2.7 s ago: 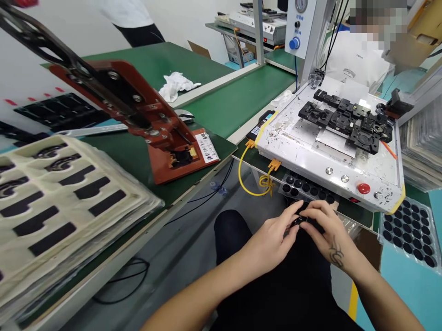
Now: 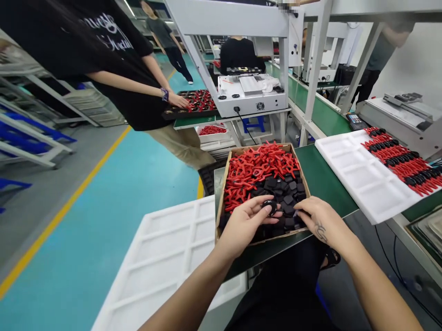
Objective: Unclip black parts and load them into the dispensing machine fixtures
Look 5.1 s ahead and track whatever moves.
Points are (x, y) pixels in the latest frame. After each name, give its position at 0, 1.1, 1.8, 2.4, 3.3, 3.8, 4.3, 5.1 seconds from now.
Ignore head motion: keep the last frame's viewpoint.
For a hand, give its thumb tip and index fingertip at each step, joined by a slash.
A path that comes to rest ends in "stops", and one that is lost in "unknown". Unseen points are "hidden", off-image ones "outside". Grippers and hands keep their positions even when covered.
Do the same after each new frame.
black round watch case: (269, 208) (266, 210) (267, 212) (267, 212) (259, 213) (258, 218) (257, 209) (260, 209)
black square foam pad: hidden (269, 208) (269, 212) (269, 212) (260, 214) (260, 219) (258, 210) (261, 211)
red spring clip: hidden hidden hidden hidden hidden (260, 173) (285, 193) (282, 208)
left hand: (276, 205)/(274, 198) (262, 206)/(273, 201) (266, 209)/(275, 201) (265, 209)/(274, 201) (262, 212)/(268, 205) (259, 219)/(268, 209) (260, 212)/(265, 203) (262, 211)/(267, 202)
right hand: (300, 214)/(293, 214) (277, 215)/(268, 207) (276, 219)/(267, 209) (275, 220)/(266, 209) (265, 168)/(265, 168) (261, 173)/(261, 176) (285, 198)/(286, 182) (283, 210)/(289, 206)

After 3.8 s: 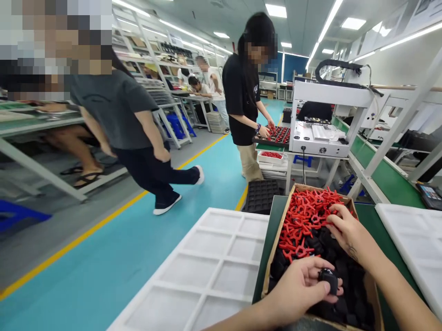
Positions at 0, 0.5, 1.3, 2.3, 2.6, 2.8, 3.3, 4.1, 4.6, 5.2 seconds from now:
black round watch case: (328, 280) (328, 268) (331, 270) (334, 273) (334, 276) (338, 280) (345, 275) (350, 275) (368, 278) (366, 284)
black square foam pad: (330, 282) (330, 270) (333, 273) (334, 276) (335, 279) (338, 284) (346, 277) (352, 276) (370, 280) (366, 285)
red spring clip: (327, 222) (358, 263) (353, 281) (349, 284) (349, 287) (351, 291) (358, 286) (363, 286) (384, 291) (379, 296)
red spring clip: hidden hidden hidden hidden hidden hidden hidden (315, 205) (345, 257) (350, 274)
left hand: (338, 287)/(333, 272) (338, 276)/(334, 263) (338, 276)/(337, 263) (342, 282)/(341, 268) (343, 287)/(343, 273) (341, 284)/(342, 265) (338, 225)/(335, 226) (319, 200)/(309, 204) (344, 252)/(335, 237) (351, 268)/(342, 254)
right hand: (329, 222)/(327, 225) (358, 270)/(358, 247) (359, 287)/(359, 282) (352, 289)/(352, 282) (353, 292)/(351, 283) (359, 291)/(358, 294) (368, 287)/(365, 295) (375, 288)/(367, 295) (398, 297)/(396, 294) (390, 300)/(391, 295)

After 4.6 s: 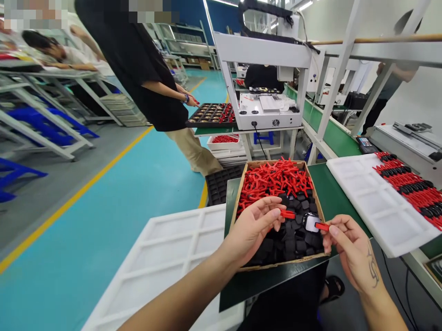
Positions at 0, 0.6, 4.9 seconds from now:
red spring clip: (287, 214) (292, 225) hidden
left hand: (283, 210)/(280, 200) (289, 221)/(286, 212) (345, 268)/(349, 263)
right hand: (330, 227)/(331, 225) (325, 232)/(328, 227) (395, 328)/outside

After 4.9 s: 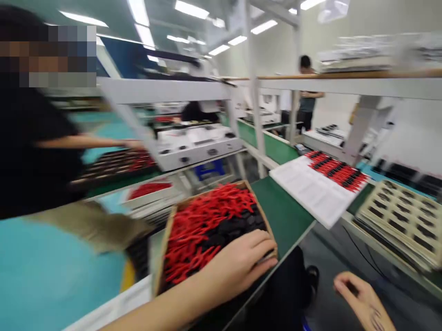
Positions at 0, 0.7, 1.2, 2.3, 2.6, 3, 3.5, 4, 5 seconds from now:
left hand: (276, 259)/(280, 253) (412, 200)/(407, 192) outside unknown

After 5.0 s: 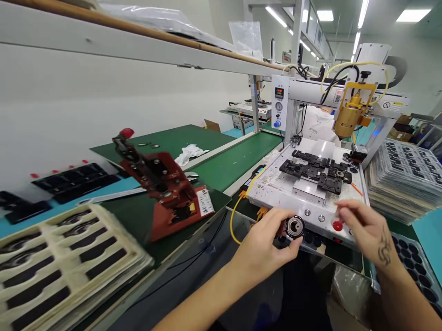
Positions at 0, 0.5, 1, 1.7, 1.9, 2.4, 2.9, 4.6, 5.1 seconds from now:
black watch case with metal ring: (294, 226) (295, 238) (296, 240) (298, 244) (297, 245) (296, 244) (274, 250) hidden hidden
left hand: (293, 236)/(298, 219) (296, 247)/(298, 229) (300, 255)/(299, 230) (304, 261)/(298, 234) (307, 264)/(296, 237) (304, 258)/(298, 236) (270, 260)/(273, 243) unknown
right hand: (342, 209)/(335, 204) (307, 244)/(301, 232) (308, 245)/(303, 233) (309, 248)/(303, 235) (307, 248)/(303, 236) (307, 248)/(302, 236) (355, 228)/(367, 228) unknown

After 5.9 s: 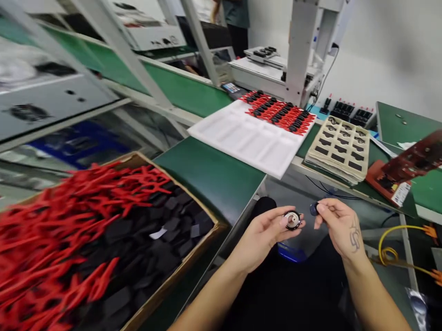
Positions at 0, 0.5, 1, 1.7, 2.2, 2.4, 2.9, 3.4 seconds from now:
black watch case with metal ring: (291, 220) (314, 218) (318, 219) (318, 224) (318, 225) (318, 226) (315, 225) (323, 218)
black round cover: (315, 209) (337, 218) (336, 223) (319, 223) (318, 224) (319, 225) (315, 223) (323, 217)
left hand: (290, 219)/(295, 208) (310, 214)/(316, 206) (314, 216)/(321, 209) (318, 221)/(323, 212) (319, 223)/(324, 213) (320, 227)/(325, 214) (315, 230)/(320, 209) (322, 224)/(319, 218)
right hand: (317, 205)/(317, 204) (341, 215)/(340, 222) (341, 218)/(342, 228) (325, 222)/(326, 231) (324, 223)/(327, 232) (324, 224)/(326, 233) (319, 226)/(319, 219) (327, 221)/(326, 218)

